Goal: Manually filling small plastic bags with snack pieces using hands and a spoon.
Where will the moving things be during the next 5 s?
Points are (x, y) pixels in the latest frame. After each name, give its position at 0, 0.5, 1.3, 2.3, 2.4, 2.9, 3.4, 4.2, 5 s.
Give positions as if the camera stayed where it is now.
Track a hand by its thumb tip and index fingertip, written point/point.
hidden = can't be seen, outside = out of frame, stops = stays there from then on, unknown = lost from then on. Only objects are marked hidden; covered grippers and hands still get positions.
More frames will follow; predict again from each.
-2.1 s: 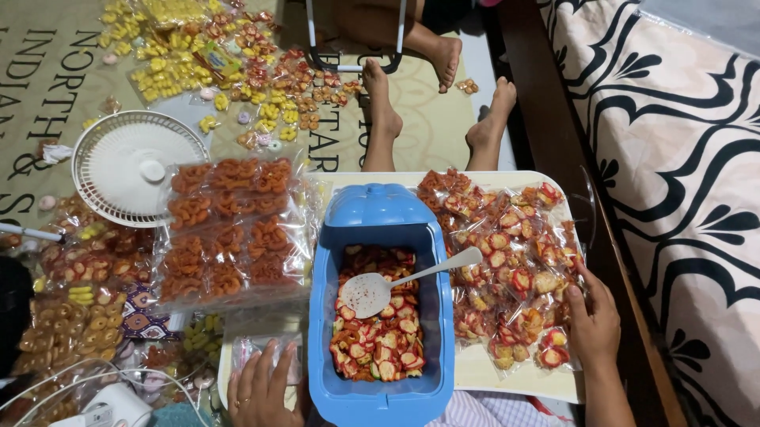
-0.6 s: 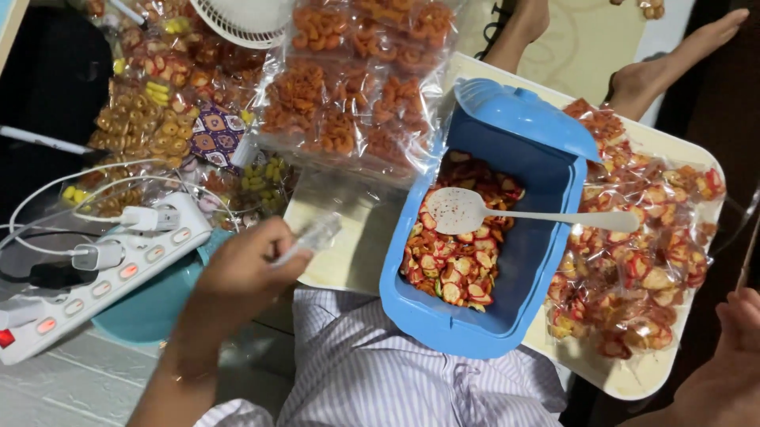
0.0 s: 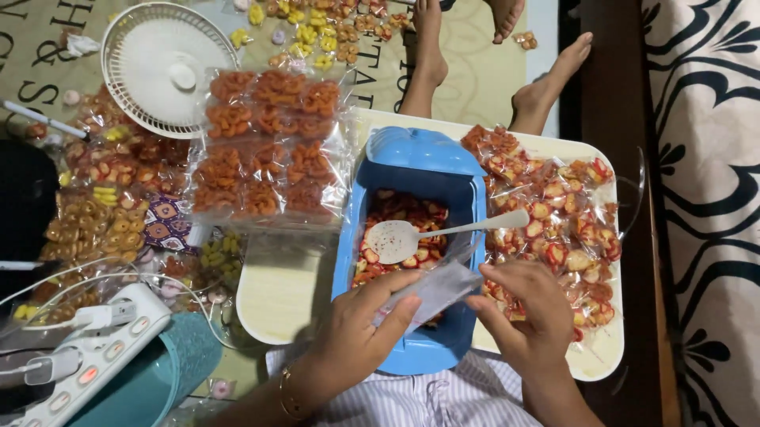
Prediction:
stack of small clear plastic bags: (430, 293) (423, 296) (430, 300) (275, 304) (279, 306) (277, 293) (269, 295) stops
small clear plastic bag: hidden hidden hidden (541, 271) (544, 271) (535, 271) (427, 305) (433, 291) (436, 299)
left hand: (413, 307)/(415, 276) (411, 309)/(411, 278) (412, 315)/(417, 283) (260, 307)/(270, 291) (265, 308)/(273, 294) (263, 288)/(254, 267) (413, 319)/(433, 290) (413, 301)/(416, 294) (425, 309)/(423, 299)
right hand: (465, 304)/(485, 270) (458, 306)/(470, 277) (472, 300)/(477, 292) (583, 295)/(591, 293) (581, 294)/(590, 294) (577, 295)/(585, 291) (448, 338)/(452, 326) (465, 307)/(478, 278) (429, 316)/(431, 298)

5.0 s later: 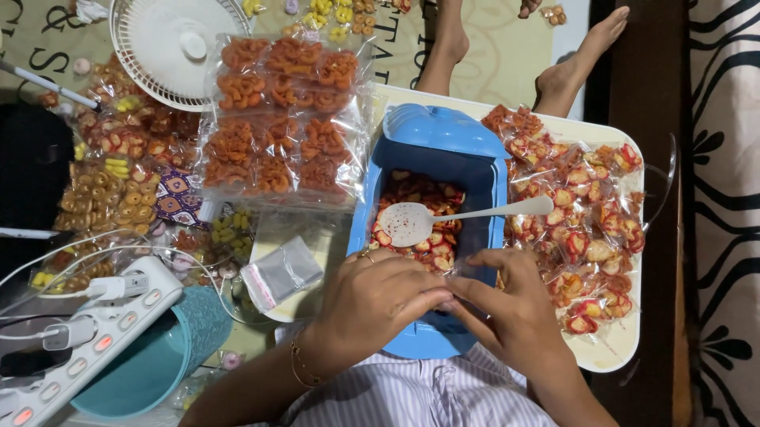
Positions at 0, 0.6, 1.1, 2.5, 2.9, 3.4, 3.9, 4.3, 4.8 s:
small clear plastic bag: (454, 285) (448, 282) (461, 277) (463, 288) (439, 291) (388, 287) (349, 287) (335, 284) (330, 279)
left hand: (442, 295)/(440, 284) (426, 293)/(429, 234) (443, 285)/(461, 245) (440, 310)/(460, 247) (427, 329)/(460, 260) (413, 298)/(413, 273) (383, 294)/(376, 265) (371, 292)/(360, 261) (367, 286)/(357, 254)
right hand: (445, 301)/(447, 282) (477, 301)/(465, 273) (475, 302)/(470, 282) (460, 312)/(451, 299) (427, 331)/(413, 307) unknown

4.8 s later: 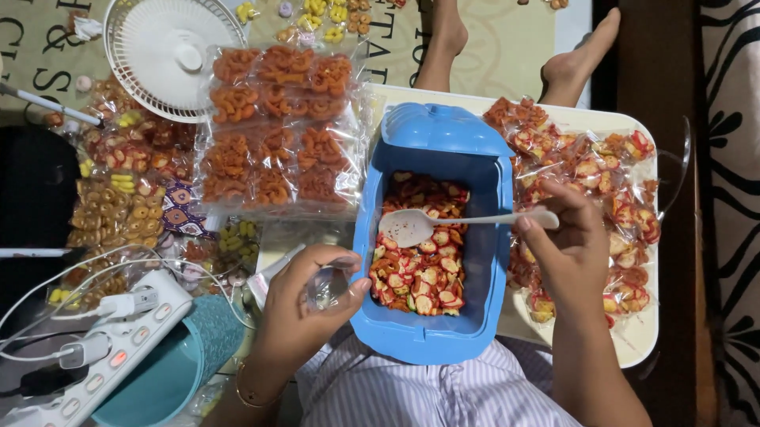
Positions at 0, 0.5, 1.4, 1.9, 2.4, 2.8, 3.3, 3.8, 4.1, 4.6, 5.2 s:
small clear plastic bag: (328, 287) (313, 285) (302, 275) (299, 274) (307, 275) (311, 276) (318, 272) (321, 271) (332, 266) (409, 250) (284, 273)
white plastic spoon: (461, 221) (488, 204) (459, 313) (484, 251) (486, 244) (465, 253) (478, 249) (466, 260) (508, 242) (571, 251) (505, 239)
red-rimmed snack piece: hidden hidden hidden hidden hidden hidden hidden (402, 271) (423, 255) (430, 219) (290, 284)
left hand: (365, 293)/(354, 261) (353, 290)/(339, 261) (341, 283)/(328, 251) (341, 281)/(325, 250) (348, 285)/(332, 252) (349, 287)/(333, 253) (357, 284)/(341, 250) (358, 285)/(346, 251) (373, 284)/(360, 247) (438, 290)/(433, 245) (324, 287)/(305, 252)
right hand: (522, 227)/(542, 187) (511, 247)/(511, 230) (517, 370)/(510, 368) (530, 289)/(520, 284) (530, 253)/(522, 262) (500, 269)/(497, 273) (537, 247)/(522, 253) (523, 249)/(508, 258) (600, 221)/(585, 236) (742, 346)/(697, 313) (594, 260)/(580, 252)

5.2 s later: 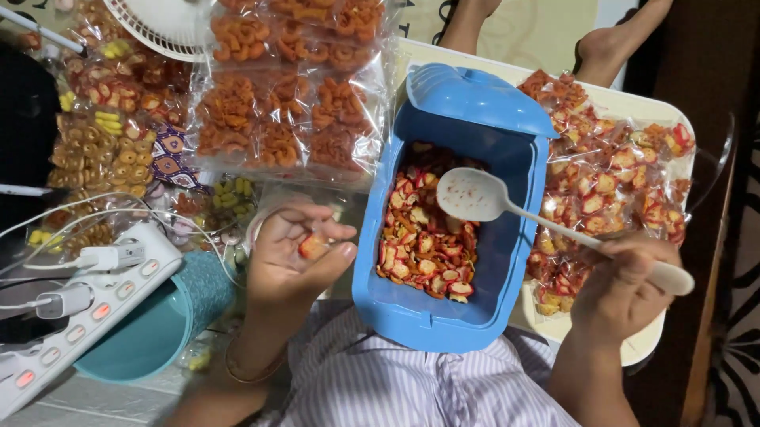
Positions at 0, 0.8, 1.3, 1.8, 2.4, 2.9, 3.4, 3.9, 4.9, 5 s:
small clear plastic bag: (306, 235) (325, 220) (333, 214) (351, 221) (349, 229) (353, 224) (353, 222) (356, 220) (320, 223) (324, 226)
white plastic spoon: (549, 224) (489, 245) (513, 242) (530, 263) (533, 254) (536, 253) (533, 253) (582, 251) (555, 209) (533, 193)
red-rimmed snack piece: (311, 247) (332, 231) (340, 225) (358, 232) (356, 239) (358, 234) (357, 233) (358, 232) hidden hidden
pale yellow snack piece: hidden (411, 245) (419, 245) (437, 262) (440, 245) (440, 242) (438, 241) (464, 230) (326, 233) (331, 234)
left hand: (347, 255)/(330, 215) (368, 235)/(349, 199) (372, 236)/(357, 196) (392, 241)/(379, 202) (389, 241)/(376, 205) (390, 240)/(379, 203) (391, 240)/(381, 205) (397, 243)/(388, 199) (357, 245)/(347, 200) (361, 246)/(352, 201)
right hand: (642, 257)/(624, 246) (557, 252)/(534, 259) (604, 236)/(584, 242) (624, 255)/(599, 265) (621, 249)/(603, 256) (626, 249)/(608, 259) (622, 251)/(604, 260) (705, 264)/(681, 270) (624, 259)/(617, 239) (573, 246)/(572, 225)

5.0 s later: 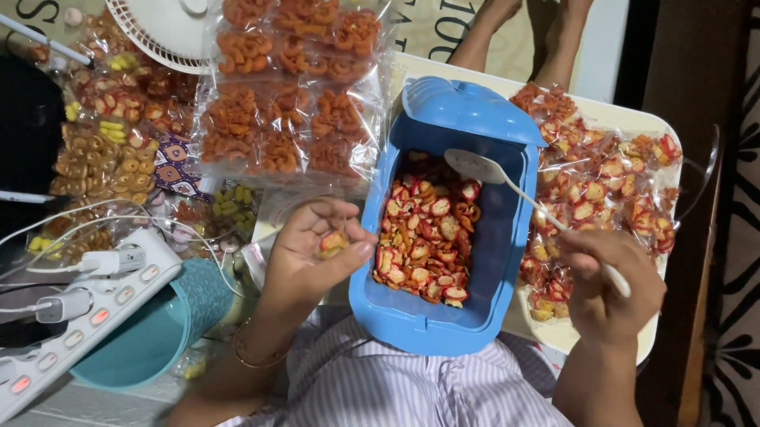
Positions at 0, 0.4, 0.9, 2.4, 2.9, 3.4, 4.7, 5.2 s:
small clear plastic bag: (325, 235) (327, 235) (332, 238) (350, 230) (406, 239) (442, 254) (329, 235) (337, 232)
white plastic spoon: (532, 204) (523, 206) (523, 209) (606, 251) (651, 244) (617, 265) (503, 189) (519, 201)
pale yellow snack piece: (332, 243) (333, 245) (339, 247) (356, 240) (401, 252) hidden hidden hidden
round golden snack piece: hidden (442, 192) (428, 198) (483, 225) (527, 210) (444, 260) (329, 244) (336, 242)
left hand: (362, 255)/(354, 211) (363, 258)/(353, 215) (368, 259)/(360, 218) (391, 251)/(384, 209) (439, 272)/(440, 224) (469, 299)/(474, 254) (374, 258)/(366, 217) (380, 257)/(372, 215)
right hand: (572, 257)/(571, 236) (568, 229)/(555, 223) (602, 208)/(583, 211) (736, 266)/(704, 272) outside outside/(741, 360) (528, 240)/(523, 226) (571, 202)/(542, 212)

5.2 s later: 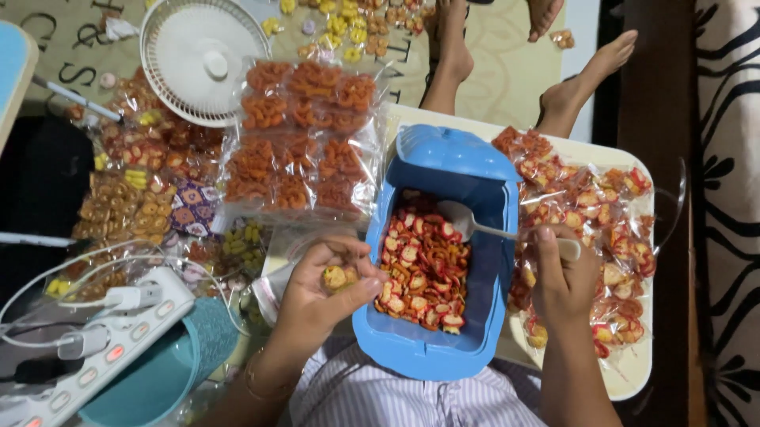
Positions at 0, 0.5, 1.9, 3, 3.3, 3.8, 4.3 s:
white plastic spoon: (499, 232) (498, 233) (517, 238) (488, 237) (515, 236) (510, 242) (505, 240)
right hand: (544, 232)/(521, 242) (533, 241)/(519, 241) (594, 239)/(575, 246) (531, 223)/(514, 240) (584, 225)/(566, 238) (586, 232)/(571, 241) (574, 237)/(557, 246)

